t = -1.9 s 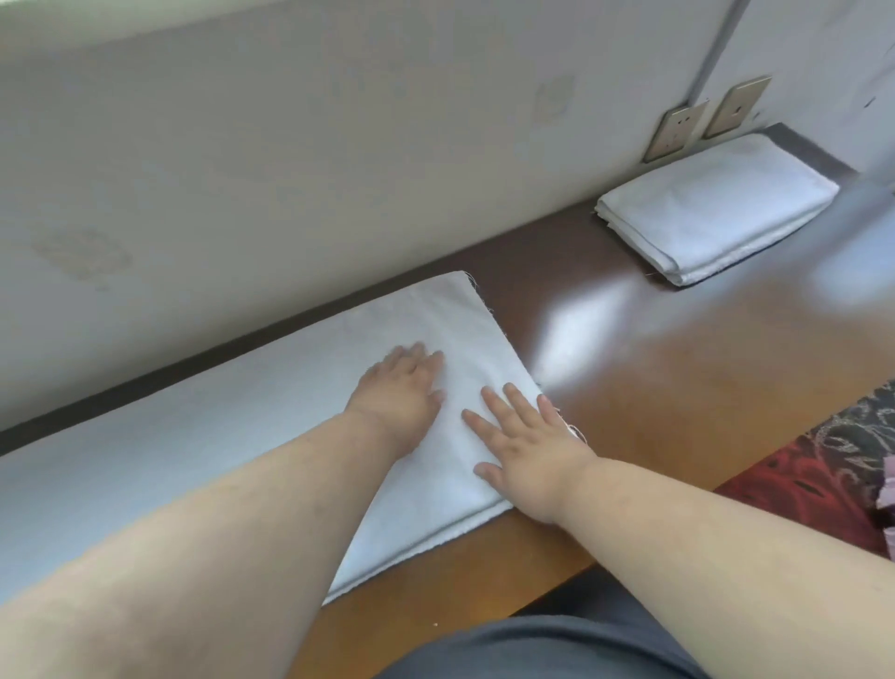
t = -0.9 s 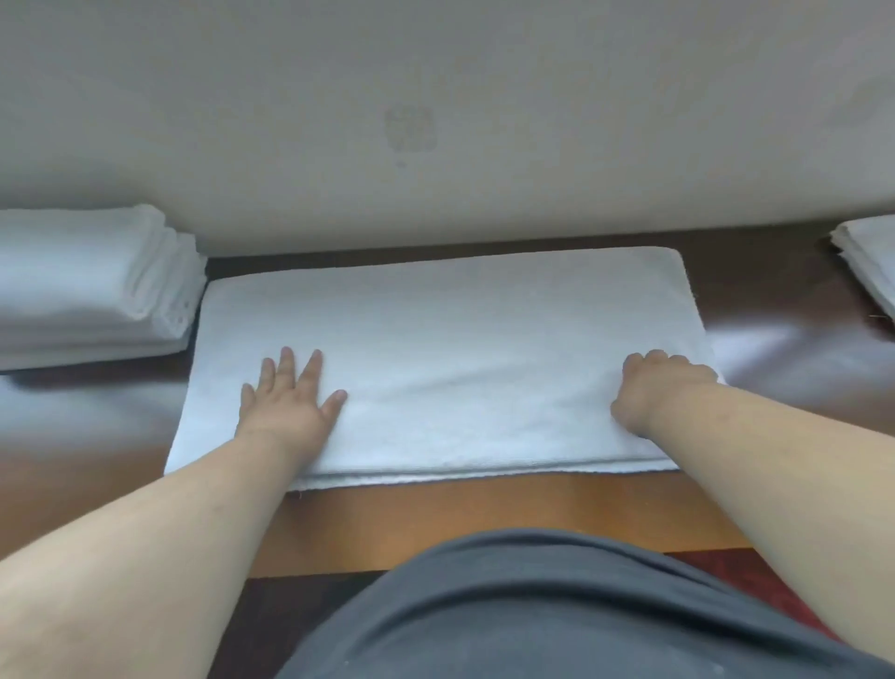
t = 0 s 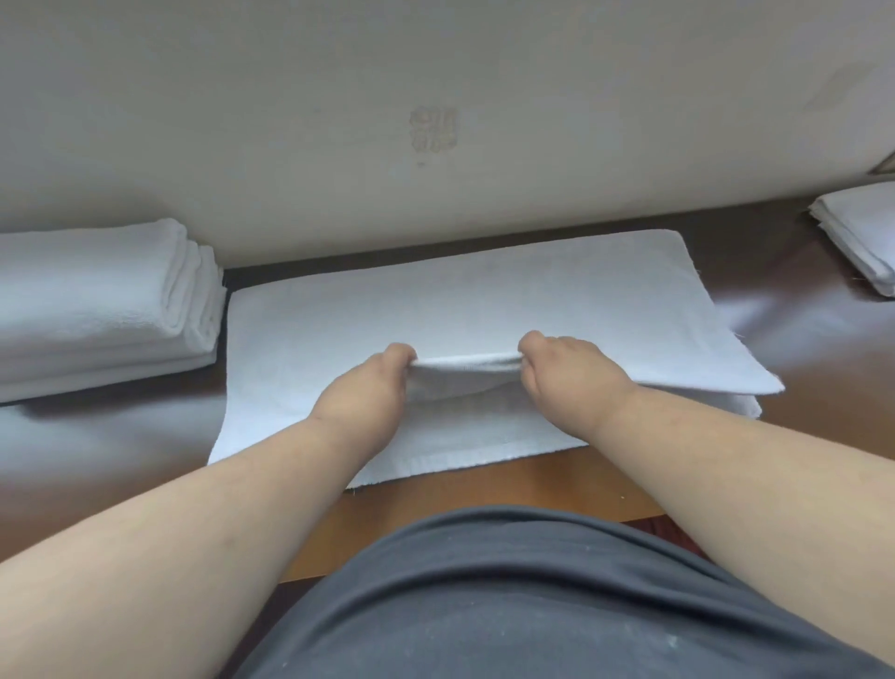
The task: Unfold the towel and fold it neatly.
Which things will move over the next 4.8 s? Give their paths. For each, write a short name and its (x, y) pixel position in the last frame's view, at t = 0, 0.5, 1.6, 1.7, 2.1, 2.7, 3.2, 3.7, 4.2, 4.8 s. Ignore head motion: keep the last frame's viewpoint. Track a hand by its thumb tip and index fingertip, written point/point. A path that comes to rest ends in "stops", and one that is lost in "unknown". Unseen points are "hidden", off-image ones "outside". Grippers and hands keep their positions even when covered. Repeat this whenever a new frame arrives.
left hand: (394, 368)/(406, 354) (324, 341)/(351, 321) (426, 449)/(439, 437) (430, 443)/(433, 437) (431, 384)/(420, 378) (257, 338)/(256, 343) (256, 302)/(246, 277) (318, 477)/(320, 441) (325, 476)/(302, 462) (440, 474)/(456, 419)
right hand: (536, 361)/(539, 369) (599, 296)/(585, 287) (519, 454)/(516, 419) (528, 447)/(523, 421) (539, 376)/(532, 372) (690, 309)/(701, 304) (633, 237)/(645, 213) (604, 440)/(610, 412) (643, 448)/(645, 446) (556, 457)/(540, 433)

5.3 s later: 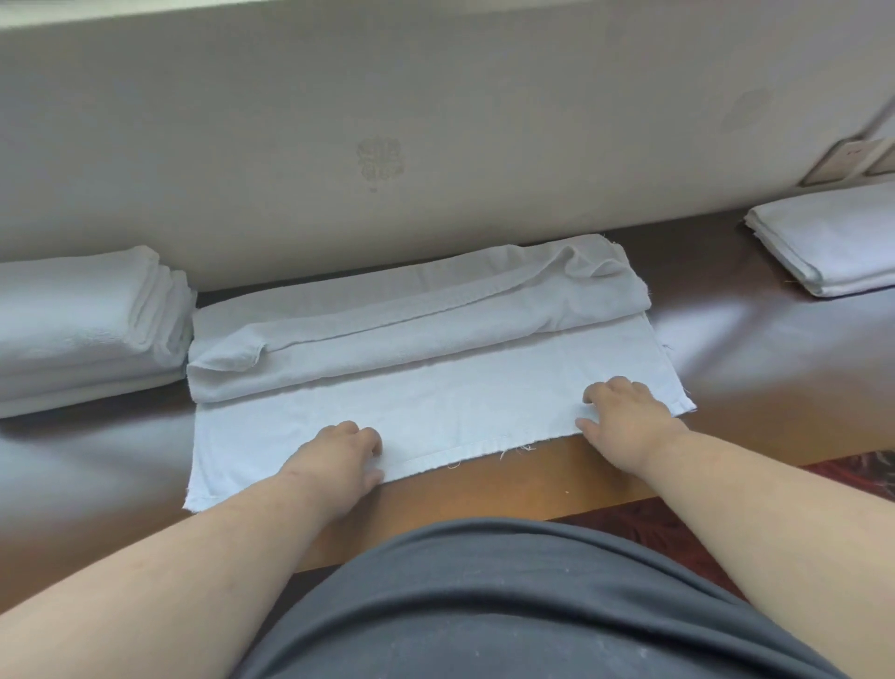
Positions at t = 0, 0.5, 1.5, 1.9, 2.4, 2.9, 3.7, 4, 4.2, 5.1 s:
white towel: (427, 364) (424, 359) (446, 345) (425, 351) (428, 362) (430, 352) (418, 354) stops
left hand: (381, 467)/(378, 448) (385, 410)/(379, 400) (433, 333)/(451, 307) (458, 435)/(486, 430) (429, 458)/(442, 440) (249, 506)/(260, 477) (227, 499)/(236, 492) (227, 459)/(221, 447) (225, 440)/(210, 440) (202, 462)/(178, 450)
right hand: (580, 417)/(586, 398) (593, 354)/(604, 351) (646, 276)/(634, 269) (721, 398)/(683, 391) (582, 376)/(572, 372) (371, 464)/(346, 447) (348, 485)/(352, 446) (355, 436)/(356, 445) (338, 471)/(352, 446) (342, 486)/(343, 461)

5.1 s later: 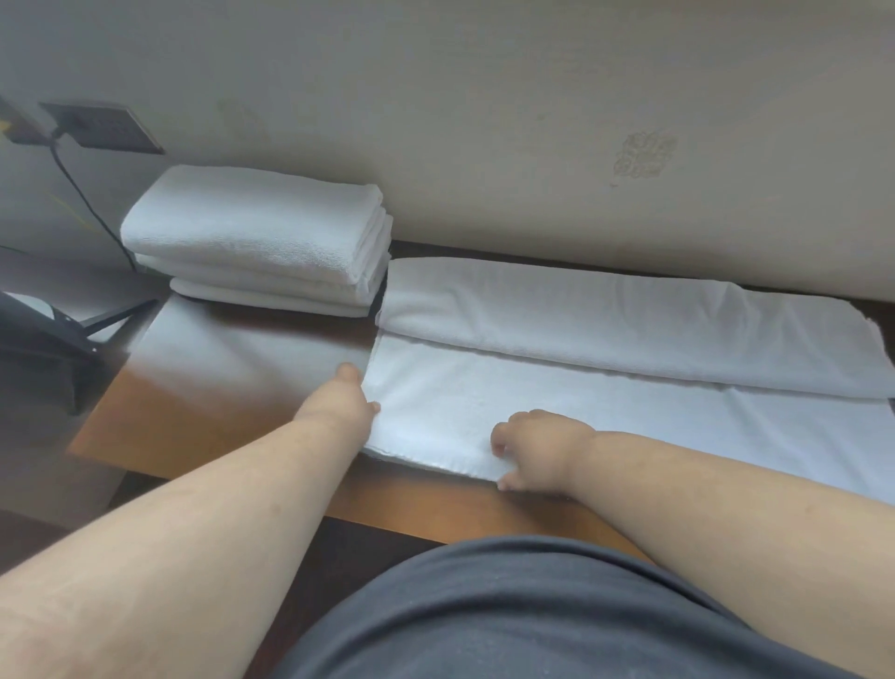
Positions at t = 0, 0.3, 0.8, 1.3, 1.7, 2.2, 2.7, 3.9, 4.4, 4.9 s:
white towel: (622, 378) (625, 378) (609, 381) (610, 368) (603, 385) (623, 386) (617, 384) (624, 373) (614, 381) (609, 381)
left hand: (371, 401)/(353, 382) (424, 395)/(416, 391) (433, 276)/(432, 246) (431, 301)/(435, 299) (372, 370)/(420, 354) (344, 424)/(388, 416) (460, 472)/(419, 437) (853, 408)/(870, 370) (701, 506)/(704, 478) (728, 503)/(720, 500)
right hand: (497, 477)/(499, 451) (502, 440)/(497, 420) (548, 467)/(539, 413) (529, 403)/(533, 390) (613, 346)/(601, 344) (596, 452)/(603, 444) (688, 449)/(665, 434) outside outside outside

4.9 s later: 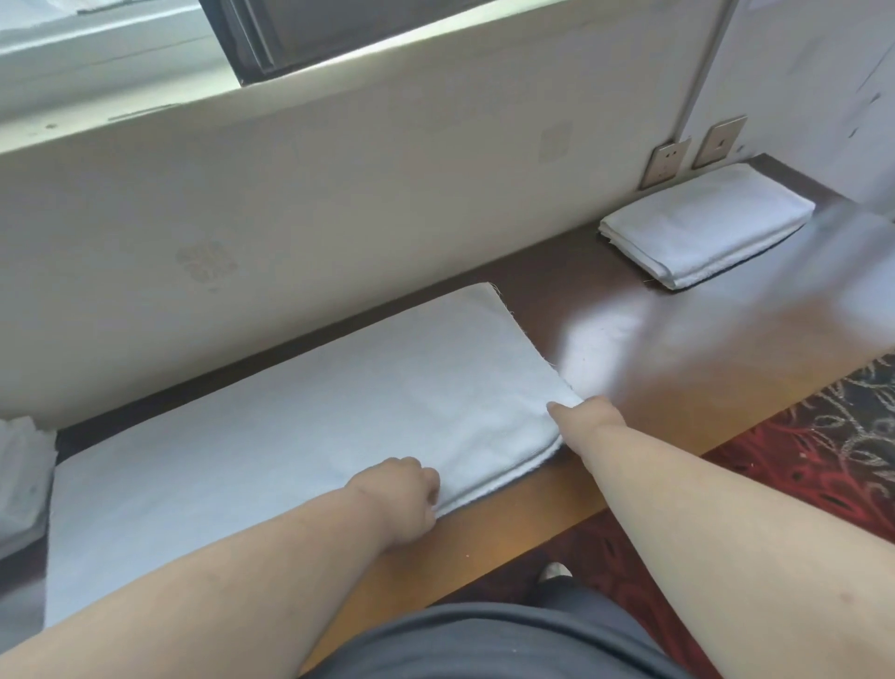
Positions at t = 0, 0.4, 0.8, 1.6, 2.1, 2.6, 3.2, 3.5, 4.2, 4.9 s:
white towel: (315, 445) (305, 415) (298, 390) (119, 501) (126, 529) (187, 518) (285, 483) (279, 479) (307, 474) (299, 473)
left hand: (424, 497)/(430, 492) (513, 346)/(497, 364) (480, 370)/(479, 363) (49, 463)/(84, 379) outside (160, 588)/(165, 541) (187, 549)/(249, 476) (285, 574)/(288, 515) (254, 578)/(275, 510) (232, 455)/(199, 430)
right hand: (553, 405)/(578, 414) (519, 408)/(521, 401) (494, 423)/(497, 414) (82, 602)/(35, 603) outside (274, 494)/(260, 462) (290, 611)/(328, 576) (338, 520)/(329, 465) (324, 342)/(342, 331) (314, 381)/(333, 341)

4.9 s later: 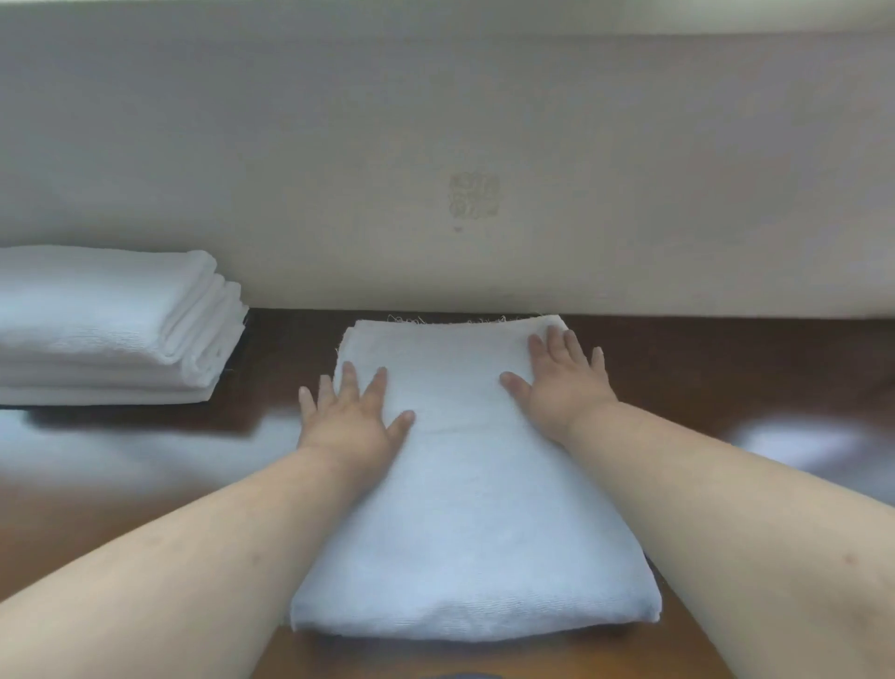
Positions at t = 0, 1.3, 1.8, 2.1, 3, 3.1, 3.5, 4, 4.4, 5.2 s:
white towel: (464, 462) (464, 462) (465, 480) (462, 484) (461, 421) (461, 420) (464, 418) (462, 412) (462, 406) (474, 415)
left hand: (402, 408)/(376, 366) (346, 593)/(393, 533) (310, 602)/(343, 572) (290, 569)/(319, 539) (348, 405)/(351, 398) (346, 398)/(346, 398) (347, 365)/(342, 373) (352, 357)/(318, 346) (435, 413)/(430, 362) (379, 394)/(377, 423)
right hand: (510, 369)/(537, 333) outside/(608, 605) (655, 653)/(618, 601) (669, 638)/(635, 590) (605, 340)/(611, 327) (595, 336)/(603, 325) (592, 389)/(598, 387) (579, 369)/(619, 390) (490, 402)/(517, 354) (570, 380)/(566, 404)

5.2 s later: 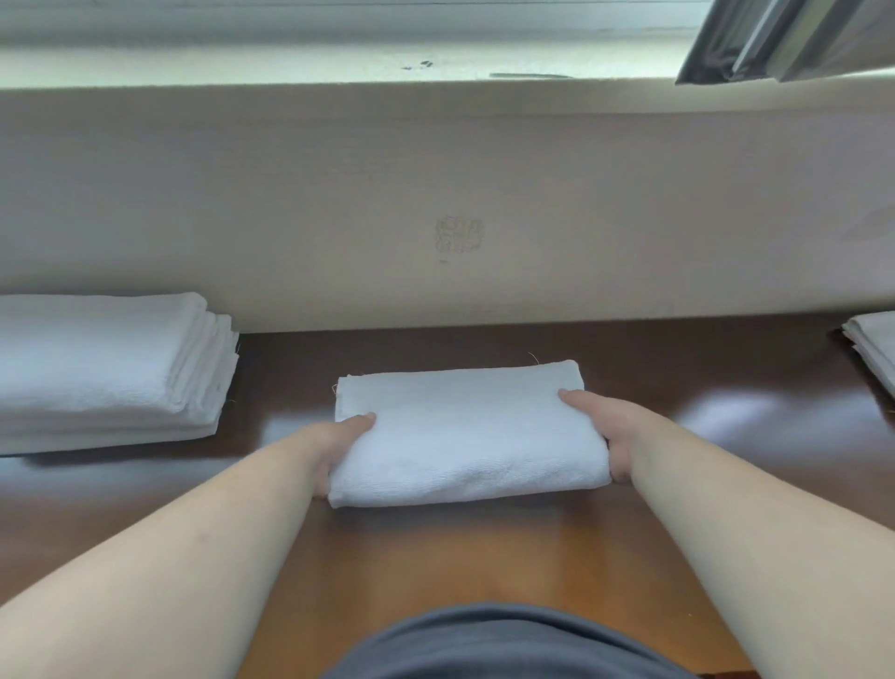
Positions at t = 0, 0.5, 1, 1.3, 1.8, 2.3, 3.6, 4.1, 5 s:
white towel: (468, 434) (382, 418) (82, 362) outside outside (85, 314) (147, 339) (147, 339) hidden
left hand: (381, 421)/(380, 445) (232, 419)/(246, 441) outside outside outside outside outside outside outside
right hand: (551, 398)/(547, 416) (494, 371)/(484, 383) (233, 274)/(239, 311) (83, 233)/(29, 281) (23, 230)/(19, 250) (123, 294)/(126, 301) (48, 302)/(142, 270) (179, 254)/(273, 249) unknown

